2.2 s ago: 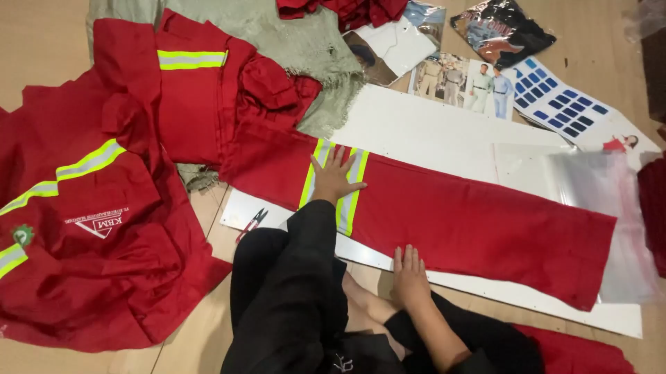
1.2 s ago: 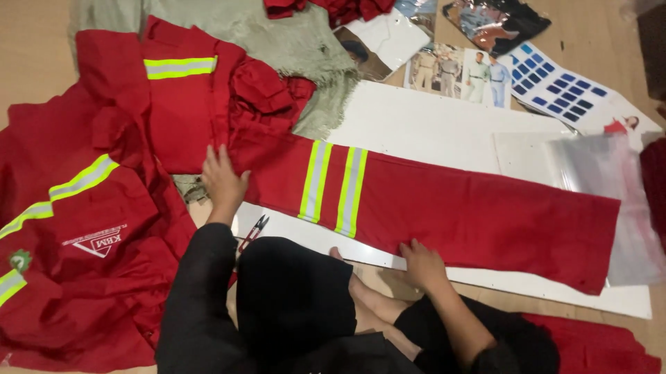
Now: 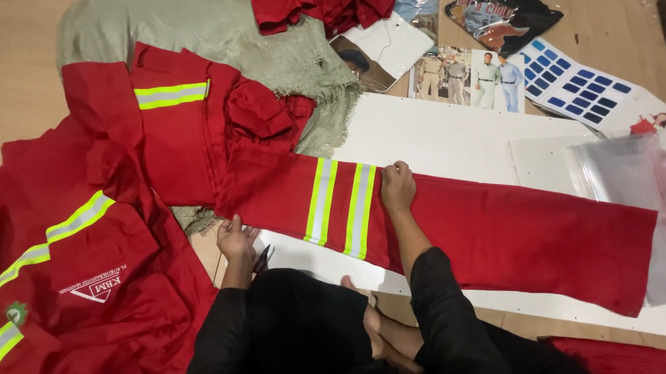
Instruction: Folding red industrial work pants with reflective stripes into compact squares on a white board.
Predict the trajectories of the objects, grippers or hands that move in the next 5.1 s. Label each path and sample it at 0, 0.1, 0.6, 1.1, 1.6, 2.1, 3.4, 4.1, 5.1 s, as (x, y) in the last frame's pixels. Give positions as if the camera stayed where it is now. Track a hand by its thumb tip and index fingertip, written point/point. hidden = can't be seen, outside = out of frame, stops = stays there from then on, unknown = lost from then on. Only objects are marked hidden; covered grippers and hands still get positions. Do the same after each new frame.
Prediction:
red work pants with reflective stripes: (432, 223) (434, 225) (430, 227) (423, 228) (425, 227) (422, 228) (489, 235) (490, 239) (450, 233)
left hand: (231, 215)/(228, 219) (232, 216)/(228, 221) (254, 217)/(251, 223) (252, 214)/(251, 211) (253, 213)/(253, 216) (240, 198)/(249, 194) (389, 275)/(381, 238) (380, 253)/(370, 235) (369, 240)/(356, 238)
right hand: (383, 171)/(387, 173) (381, 173)/(386, 175) (363, 184)/(372, 170) (348, 228)/(367, 207) (348, 195)/(370, 175) (345, 213)/(366, 192) (502, 231)/(511, 234) (515, 256)/(531, 251) (406, 229)/(418, 211)

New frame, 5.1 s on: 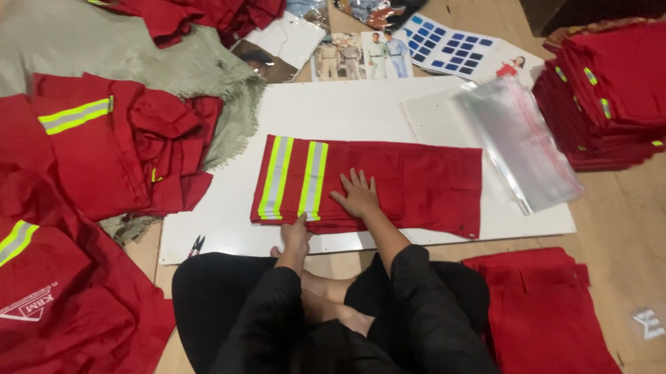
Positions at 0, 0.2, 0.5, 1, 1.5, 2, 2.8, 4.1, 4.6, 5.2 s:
red work pants with reflective stripes: (373, 187) (372, 186) (373, 189) (365, 180) (368, 182) (365, 183) (389, 173) (383, 182) (387, 197) (385, 195)
left hand: (305, 211)/(294, 213) (306, 213)/(297, 216) (305, 219)/(297, 220) (285, 195)/(284, 204) (285, 205)/(282, 209) (283, 205)/(281, 209) (364, 177)/(360, 167) (351, 210)/(348, 190) (362, 206)/(356, 181) (344, 182)/(329, 169)
right hand: (331, 190)/(341, 175) (326, 171)/(338, 153) (323, 166)/(339, 147) (318, 200)/(333, 186) (317, 164)/(331, 148) (322, 141)/(337, 129) (329, 220)/(351, 197) (408, 214)/(428, 227) (430, 184)/(434, 190) (442, 183)/(439, 188)

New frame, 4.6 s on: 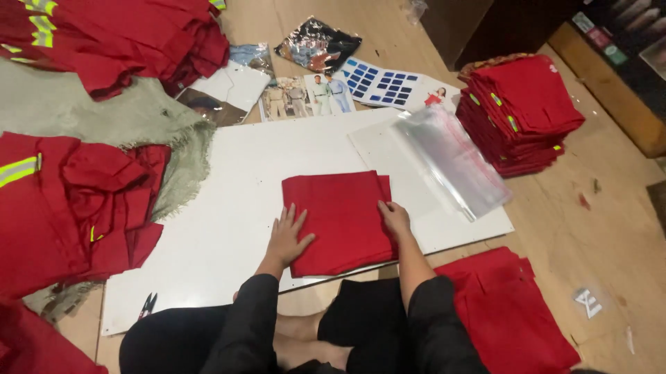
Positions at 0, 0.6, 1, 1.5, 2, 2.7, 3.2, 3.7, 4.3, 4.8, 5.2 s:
red work pants with reflective stripes: (339, 221) (337, 220) (332, 228) (328, 231) (332, 224) (327, 212) (325, 204) (318, 216) (318, 212) stops
left hand: (315, 234)/(306, 211) (295, 214)/(278, 203) (285, 227)/(273, 224) (310, 234)/(293, 193) (312, 218)/(287, 195) (361, 186)/(340, 179) (279, 213)/(274, 207) (266, 226)/(257, 219) (281, 240)/(277, 246) (276, 226)/(281, 219) (280, 239)/(278, 248)
right hand: (376, 202)/(382, 207) (387, 199)/(386, 204) (373, 197)/(377, 201) (371, 195)/(375, 200) (359, 211)/(371, 213) (356, 218)/(353, 206) (285, 251)/(284, 242) (368, 236)/(369, 216) (357, 243)/(355, 220) (330, 250)/(319, 218) (310, 256)/(301, 231)

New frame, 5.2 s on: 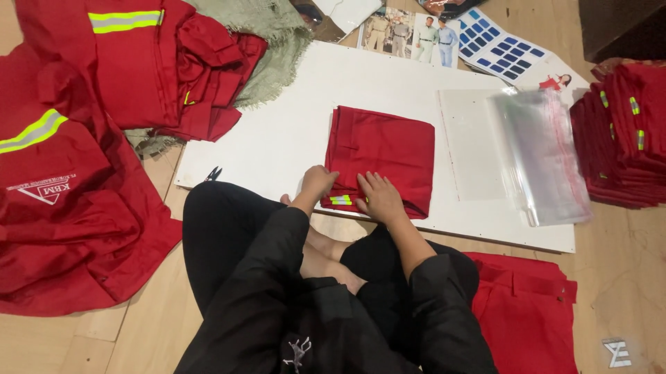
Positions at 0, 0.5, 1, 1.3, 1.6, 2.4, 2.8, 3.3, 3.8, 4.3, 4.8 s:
red work pants with reflective stripes: (380, 161) (381, 163) (380, 162) (410, 166) (428, 179) (408, 172) (409, 167) (379, 164) (392, 165) (391, 169) (355, 146)
left hand: (336, 174)/(330, 182) (353, 161)/(359, 157) (329, 171)/(318, 162) (333, 186)/(322, 171) (329, 187)/(319, 175) (397, 192)/(372, 174) (385, 184)/(371, 176) (208, 113)/(201, 120) (246, 143)/(252, 140) (277, 158)/(274, 163) (156, 114)/(167, 111)
right hand: (357, 200)/(358, 175) (358, 179)/(365, 182) (396, 160)/(403, 161) (490, 180)/(483, 172) (515, 223)/(500, 220) (487, 203)/(476, 207) (489, 200)/(478, 202) (486, 197)/(474, 201) (471, 196)/(460, 200) (472, 201)/(467, 203) (534, 196)/(531, 193)

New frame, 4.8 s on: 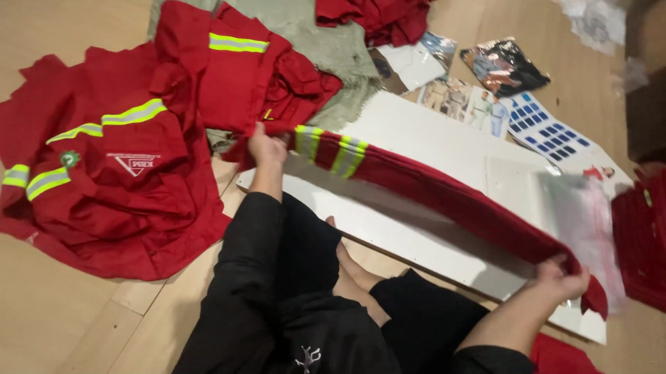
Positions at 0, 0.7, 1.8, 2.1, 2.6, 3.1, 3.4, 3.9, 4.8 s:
red work pants with reflective stripes: (416, 182) (412, 206) (405, 217) (413, 214) (418, 206) (409, 221) (412, 208) (411, 212) (405, 202)
left hand: (257, 123)/(265, 122) (288, 125)/(286, 120) (253, 169)/(259, 164) (274, 137)/(271, 148) (247, 146)/(253, 152) (260, 159)/(245, 163) (254, 160)/(254, 169) (249, 156)/(237, 160) (247, 161)/(242, 168)
right hand: (587, 267)/(583, 264) (554, 251)/(557, 246) (511, 312)/(518, 312) (516, 315)/(528, 312) (536, 328)/(557, 321) unknown

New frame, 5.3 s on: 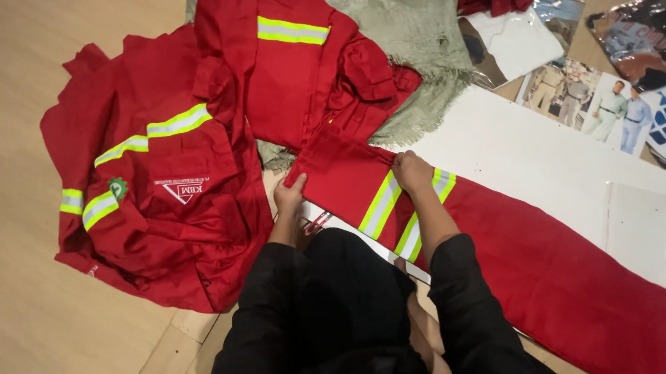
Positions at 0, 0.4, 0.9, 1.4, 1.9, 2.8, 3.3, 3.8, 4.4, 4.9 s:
left hand: (302, 172)/(296, 178) (301, 172)/(298, 180) (325, 134)/(314, 128) (324, 152)/(315, 152) (318, 129)/(310, 122) (375, 199)/(380, 165) (341, 173)/(340, 152) (289, 168)/(284, 171) (306, 162)/(295, 159) (323, 166)/(321, 160)
right hand: (395, 167)/(399, 165) (395, 156)/(401, 155) (393, 158)/(405, 158) (396, 162)/(409, 173) (390, 152)/(402, 158) (399, 174)/(402, 156) (455, 196)/(481, 181) (399, 210)/(422, 187) (390, 231)/(403, 205) (483, 224)/(511, 209)

